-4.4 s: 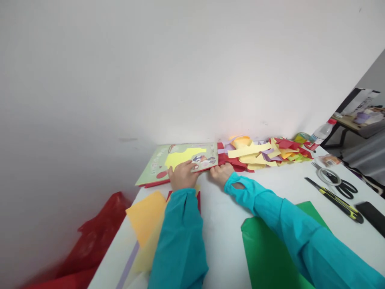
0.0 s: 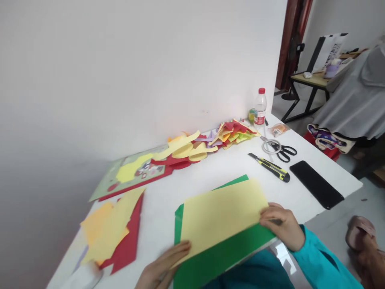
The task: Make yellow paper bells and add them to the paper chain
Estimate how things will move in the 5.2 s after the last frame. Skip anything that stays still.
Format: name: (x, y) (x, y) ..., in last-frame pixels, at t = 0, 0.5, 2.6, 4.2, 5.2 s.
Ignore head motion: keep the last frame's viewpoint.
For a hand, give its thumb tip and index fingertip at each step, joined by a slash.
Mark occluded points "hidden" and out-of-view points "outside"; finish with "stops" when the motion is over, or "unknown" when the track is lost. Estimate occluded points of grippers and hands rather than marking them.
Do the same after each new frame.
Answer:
pale yellow paper sheet: (223, 215) (221, 218) (214, 225) (213, 222) (223, 223)
right hand: (260, 221)/(261, 223) (263, 213)/(261, 211) (256, 203)/(256, 200) (258, 205)/(255, 202) (253, 202)/(259, 197)

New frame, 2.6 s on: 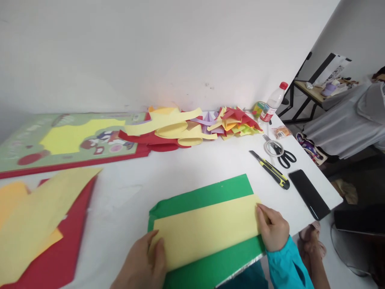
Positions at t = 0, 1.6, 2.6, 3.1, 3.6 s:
pale yellow paper sheet: (208, 230) (208, 228) (217, 227) (219, 227) (221, 226)

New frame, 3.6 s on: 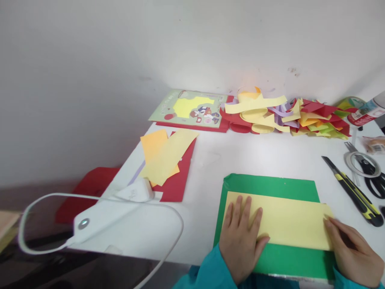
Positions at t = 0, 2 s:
pale yellow paper sheet: (279, 221) (269, 212)
right hand: (328, 221)/(331, 220) (334, 221)/(326, 214)

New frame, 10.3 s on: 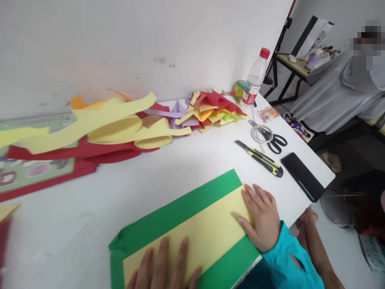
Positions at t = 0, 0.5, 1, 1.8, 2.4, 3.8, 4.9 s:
pale yellow paper sheet: (194, 238) (194, 238) (197, 239) (207, 241) (207, 238) (200, 242) (198, 241)
right hand: (238, 217)/(242, 190) (238, 216)/(241, 189) (238, 213)/(242, 189) (235, 219)/(243, 188) (235, 221)/(243, 187) (229, 222)/(244, 188) (213, 255)/(225, 207)

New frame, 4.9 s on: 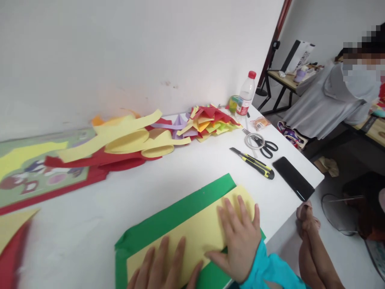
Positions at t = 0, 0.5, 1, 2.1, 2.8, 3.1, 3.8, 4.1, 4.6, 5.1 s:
pale yellow paper sheet: (196, 238) (197, 237) (197, 236) (205, 238) stops

